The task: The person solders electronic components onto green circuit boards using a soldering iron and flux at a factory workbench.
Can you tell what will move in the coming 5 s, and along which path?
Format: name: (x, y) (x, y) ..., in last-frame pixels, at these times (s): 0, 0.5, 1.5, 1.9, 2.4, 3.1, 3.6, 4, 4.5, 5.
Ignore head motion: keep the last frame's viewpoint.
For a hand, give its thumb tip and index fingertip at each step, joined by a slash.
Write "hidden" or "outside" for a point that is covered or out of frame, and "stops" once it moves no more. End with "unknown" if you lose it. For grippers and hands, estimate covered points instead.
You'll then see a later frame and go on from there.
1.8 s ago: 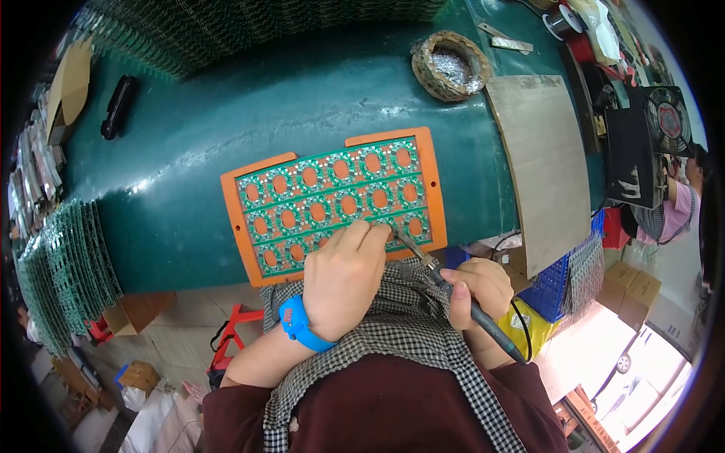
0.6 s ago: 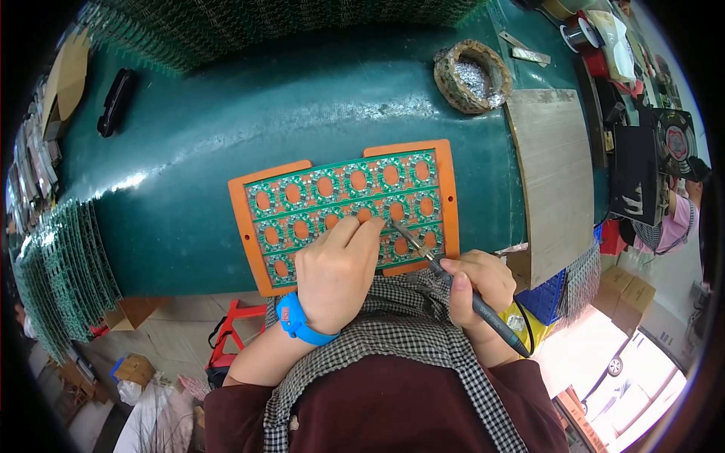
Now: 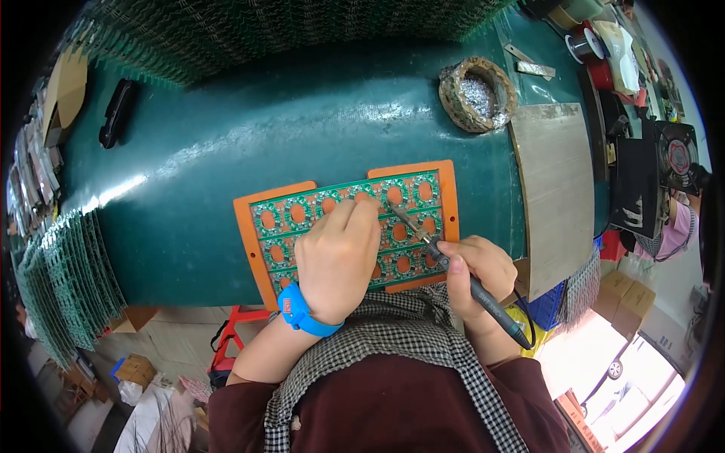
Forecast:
soldering iron: (455, 270) (444, 265) (459, 275) (440, 274) (456, 284) (442, 302) (445, 323) (447, 327) (433, 331) (433, 305)
left hand: (366, 215)/(372, 205) (353, 208)/(358, 199) (357, 225)/(359, 214) (342, 233)/(345, 225) (350, 245)/(354, 232) (360, 256)/(368, 237) (365, 276)/(370, 265) (356, 279)/(364, 269) (351, 281)/(355, 275) (342, 255)/(346, 246)
right hand: (449, 254)/(446, 248) (437, 247)/(434, 239) (455, 256)/(453, 247) (432, 255)/(431, 245) (455, 272)/(453, 261) (440, 286)/(437, 280) (445, 311)/(440, 303) (445, 316)/(439, 308) (430, 318)/(425, 312) (432, 296)/(428, 287)

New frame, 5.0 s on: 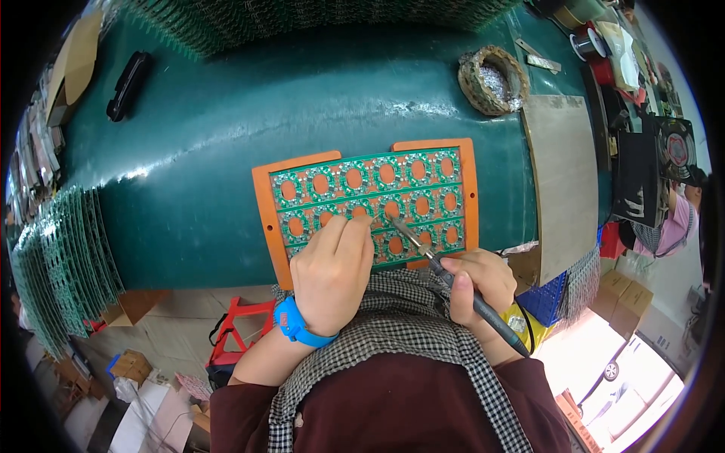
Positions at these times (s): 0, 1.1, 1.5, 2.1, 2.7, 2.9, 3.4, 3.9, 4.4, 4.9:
soldering iron: (455, 281) (450, 250) (442, 247) (446, 282) (449, 305) (444, 313) (438, 323) (423, 318) (424, 288) (436, 271)
thin solder wire: hidden hidden hidden hidden (356, 239) (354, 246) (348, 259) (349, 244) (350, 227) (338, 199)
left hand: (360, 231)/(366, 221) (363, 198)/(365, 189) (347, 190)/(348, 181) (352, 219)/(349, 212) (359, 241)/(356, 236) (363, 251)/(360, 247) (347, 262)/(345, 257) (343, 263)/(343, 259) (335, 235)/(335, 227) (325, 211)/(321, 203)
right hand: (454, 271)/(449, 262) (443, 235)/(440, 228) (432, 230)/(429, 221) (441, 264)/(436, 255) (442, 286)/(437, 276) (437, 296)/(432, 288) (432, 308)/(428, 301) (421, 304)/(416, 297) (420, 274)/(416, 266) (427, 255)/(424, 245)

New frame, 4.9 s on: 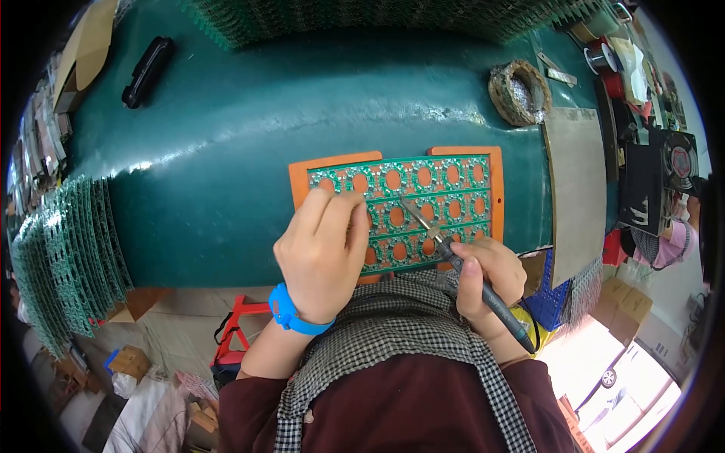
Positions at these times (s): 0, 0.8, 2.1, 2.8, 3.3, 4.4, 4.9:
soldering iron: (467, 272) (444, 253) (444, 286) (439, 290) (440, 312) (437, 320) (427, 294)
thin solder wire: (374, 200) hidden hidden hidden hidden hidden (350, 228)
left hand: (359, 212)/(358, 204) (354, 193)/(354, 183) (350, 230)/(353, 222) (358, 232)/(360, 223) (353, 259)/(356, 252) (339, 262)/(336, 259) (339, 239)/(336, 233)
right hand: (458, 257)/(456, 247) (435, 234)/(434, 225) (443, 274)/(439, 264) (433, 273)/(430, 266) (439, 299)/(434, 293) (431, 304)/(425, 298) (419, 279)/(418, 271)

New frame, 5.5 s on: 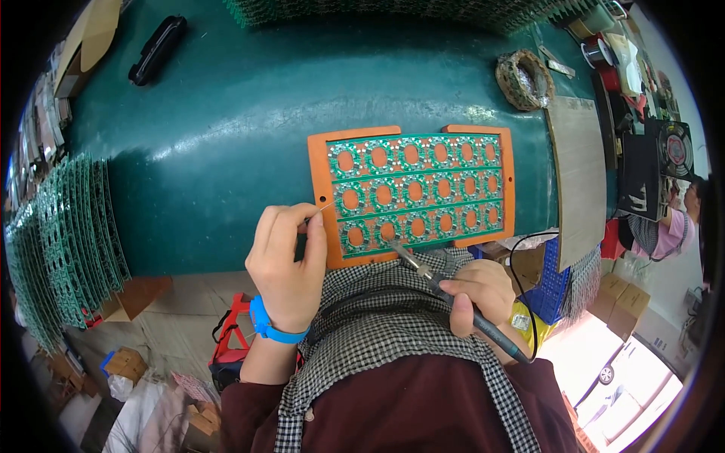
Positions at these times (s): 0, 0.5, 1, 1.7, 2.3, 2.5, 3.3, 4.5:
soldering iron: (457, 302) (467, 286) (450, 234) (540, 168) (439, 231) (433, 230) (437, 268) (433, 301)
thin solder wire: (326, 206) (317, 176) (358, 170) (331, 170) (348, 162) (348, 162) (352, 200) (359, 234)
left hand: (315, 220)/(313, 214) (302, 192)/(300, 188) (344, 184)/(345, 173) (320, 181)/(322, 173) (330, 179)/(334, 167) (331, 180)/(336, 167) (336, 217)/(339, 205) (338, 245)/(349, 235)
right hand: (451, 290)/(448, 283) (460, 274)/(461, 262) (437, 226)/(439, 207) (538, 154)/(548, 140) (429, 222)/(431, 203) (422, 221)/(422, 203) (431, 258)/(426, 239) (434, 290)/(428, 277)

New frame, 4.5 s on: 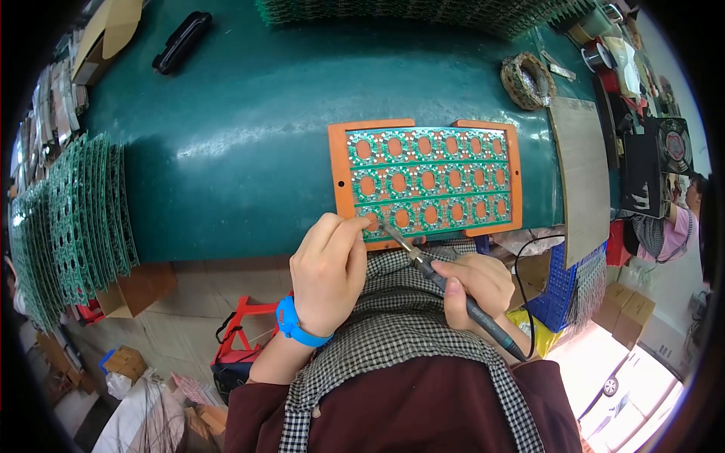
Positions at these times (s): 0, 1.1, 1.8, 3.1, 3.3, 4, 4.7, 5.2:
soldering iron: (446, 287) (449, 291) (434, 291) (436, 227) (430, 223) (450, 216) (541, 157) (559, 205)
green circuit board panel: (437, 179) (437, 179) (437, 179) (437, 179) (437, 179) (437, 179) (437, 179) (451, 184)
thin solder wire: (374, 222) (351, 230) (362, 233) (342, 171) (350, 166) (347, 195) hidden hidden
left hand: (353, 233)/(364, 223) (337, 241)/(338, 234) (345, 243)/(347, 235) (333, 182)/(332, 173) (339, 175)/(338, 167) (333, 190)/(333, 185) (355, 196)/(345, 199) (348, 192)/(336, 190)
right hand: (446, 277)/(441, 262) (448, 281)/(442, 267) (434, 280)/(425, 268) (433, 217)/(428, 200) (424, 210)/(418, 195) (444, 209)/(441, 190) (535, 148)/(552, 126) (546, 196)/(549, 184)

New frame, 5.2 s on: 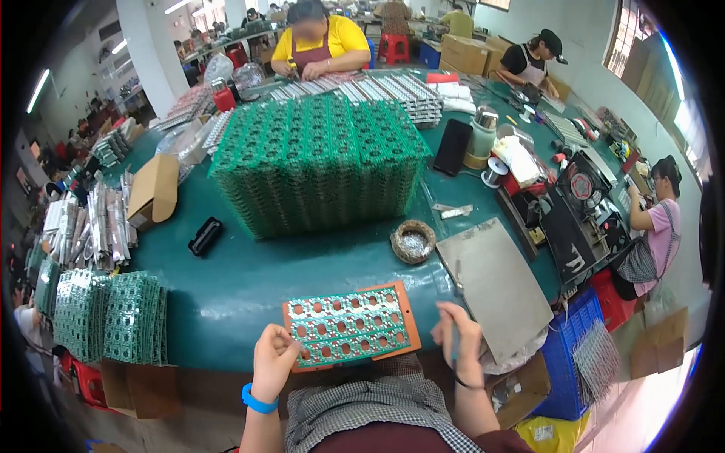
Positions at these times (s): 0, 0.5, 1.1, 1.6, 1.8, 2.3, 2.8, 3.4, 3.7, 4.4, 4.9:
soldering iron: (457, 317) (479, 144) (456, 139) (443, 132) (448, 141) (522, 173) (404, 250) (408, 339) (438, 307) (544, 326) (498, 312)
green circuit board panel: (348, 326) (241, 284) (116, 325) (126, 318) stops
green circuit board panel: (387, 130) (387, 130) (387, 130) (387, 130) (384, 130) (423, 133) (335, 289) (344, 328) stops
grey wooden board: (496, 285) (496, 285) (496, 285) (496, 285) (496, 285) (496, 285) (496, 285) (496, 285) (496, 285) (496, 285) (514, 288)
left hand: (296, 338)/(288, 336) (212, 329)/(197, 324) (125, 355)/(121, 361) (116, 358)/(116, 358) (114, 366)/(114, 364) (157, 380)/(162, 369) (198, 368)/(209, 359) (282, 365)/(281, 362) (309, 365)/(304, 352) (269, 353)/(269, 343) (255, 365)/(257, 351)
right hand: (443, 316)/(440, 306) (473, 135)/(479, 129) (445, 138)/(450, 128) (424, 138)/(430, 128) (423, 140)/(431, 131) (494, 169)/(504, 149) (404, 274)/(392, 269) (411, 352)/(401, 347) (426, 324)/(421, 314) (526, 313)/(539, 310) (556, 335)/(564, 337)

